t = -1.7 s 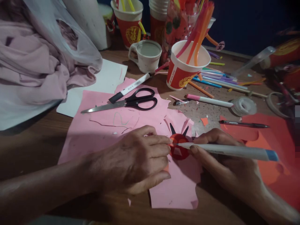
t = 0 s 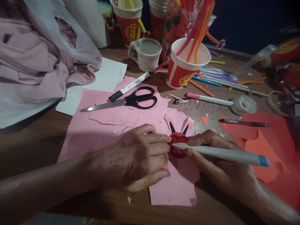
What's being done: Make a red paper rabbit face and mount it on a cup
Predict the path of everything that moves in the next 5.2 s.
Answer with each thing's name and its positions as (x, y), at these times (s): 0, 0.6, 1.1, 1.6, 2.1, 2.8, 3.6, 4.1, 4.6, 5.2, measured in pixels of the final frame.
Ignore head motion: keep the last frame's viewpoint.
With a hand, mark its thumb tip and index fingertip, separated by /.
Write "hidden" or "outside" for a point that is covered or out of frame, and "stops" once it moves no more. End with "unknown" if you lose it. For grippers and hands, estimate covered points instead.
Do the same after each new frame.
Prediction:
white marker with blue end: (222, 154) (227, 154) (226, 152) (225, 152) (220, 153) (265, 139) (250, 138) (216, 150) (213, 150) (224, 148)
right hand: (188, 148)/(187, 153) (189, 148)/(189, 153) (191, 146)/(194, 151) (189, 148)/(190, 151) (188, 149)/(186, 149) (224, 130)/(226, 136) (216, 134)/(216, 138) (188, 147)/(184, 151) (186, 148)/(183, 149) (192, 144)/(192, 148)

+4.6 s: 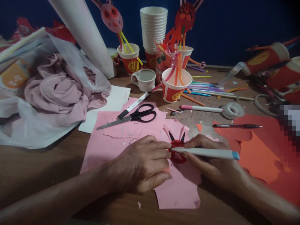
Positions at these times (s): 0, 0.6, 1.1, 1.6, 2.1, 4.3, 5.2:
white marker with blue end: (206, 153) (213, 150) (211, 153) (210, 153) (209, 154) hidden hidden
left hand: (171, 174)/(165, 174) (171, 174)/(165, 174) (171, 174)/(165, 175) (171, 174)/(164, 174) (171, 173)/(164, 175) (185, 178)/(178, 176) (186, 177)/(179, 173)
right hand: (183, 152)/(183, 154) (188, 148)/(189, 152) (188, 151)/(187, 154) stops

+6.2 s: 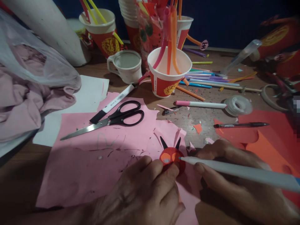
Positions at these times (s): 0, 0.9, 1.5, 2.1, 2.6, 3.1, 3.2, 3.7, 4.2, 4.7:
white marker with blue end: (241, 173) (234, 178) (234, 176) (232, 178) (239, 176) (238, 174) (237, 172) (234, 173) (236, 175) (236, 175)
left hand: (179, 198)/(176, 185) (176, 194)/(173, 181) (178, 199)/(175, 186) (181, 198)/(175, 191) (178, 200)/(171, 198) (178, 200)/(173, 195) (176, 201)/(173, 196) (176, 203)/(173, 197) stops
right hand: (200, 161)/(204, 172) (194, 163)/(199, 174) (193, 163)/(197, 173) (192, 164)/(198, 176) (194, 162)/(199, 175) (196, 161)/(203, 173) (197, 160)/(204, 173) (194, 162)/(202, 174) stops

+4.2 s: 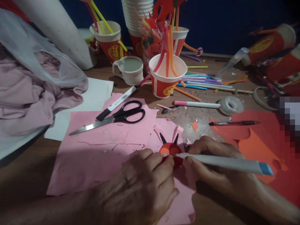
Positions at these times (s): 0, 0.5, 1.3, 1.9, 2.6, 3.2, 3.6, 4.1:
white marker with blue end: (224, 162) (224, 162) (232, 159) (227, 163) (221, 159) (216, 163) (222, 158) (253, 137)
left hand: (172, 188)/(171, 187) (172, 189)/(171, 187) (172, 190)/(168, 190) (174, 187)/(168, 190) (173, 189)/(167, 192) (173, 188)/(168, 192) (172, 191)/(165, 194) (175, 188)/(165, 191)
right hand: (189, 153)/(194, 164) (188, 155)/(195, 165) (194, 152)/(201, 161) (192, 154)/(197, 163) (189, 154)/(195, 163) (187, 154)/(192, 164) (189, 153)/(195, 160) (213, 132)/(217, 138)

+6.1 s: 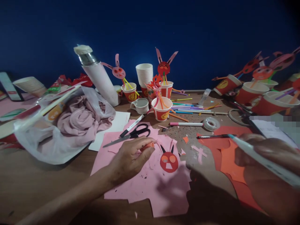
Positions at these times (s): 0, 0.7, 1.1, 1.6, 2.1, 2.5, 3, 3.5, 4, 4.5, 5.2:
white marker with blue end: hidden (208, 177) (190, 172) (185, 164) (187, 172) (187, 173) (186, 173) (187, 172) (188, 174) (188, 180) (195, 174)
left hand: (152, 146)/(156, 148) (157, 158)/(162, 157) (162, 179)/(165, 177) (163, 179)/(164, 183) (160, 181)/(163, 186) (161, 183)/(161, 187) (163, 178)/(161, 186) (163, 178)/(164, 185) (163, 177)/(163, 184) (162, 179)/(169, 176) (163, 173)/(170, 170)

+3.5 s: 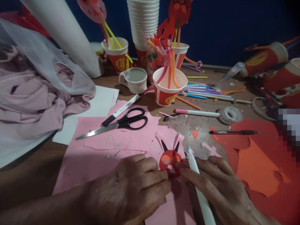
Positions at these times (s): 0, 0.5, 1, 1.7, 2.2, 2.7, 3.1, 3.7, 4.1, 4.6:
white marker with blue end: (200, 189) (201, 190) (200, 196) (206, 182) (207, 186) (203, 188) (210, 201) (223, 193) (208, 193) (210, 189)
left hand: (164, 193)/(164, 199) (165, 193)/(163, 199) (163, 197)/(173, 192) (165, 190)/(175, 183) (171, 189)/(174, 181) (170, 188)/(176, 183) (172, 189)/(175, 183) (172, 188)/(176, 183) (170, 184)/(178, 180) (166, 173)/(178, 171)
right hand: (202, 183)/(179, 171) (193, 184)/(180, 174) (193, 188)/(175, 173) (192, 186)/(180, 167) (197, 183)/(182, 170) (193, 185)/(180, 175) (204, 178)/(180, 178) (204, 178)/(194, 175) (199, 182)/(184, 176) (199, 182)/(187, 177)

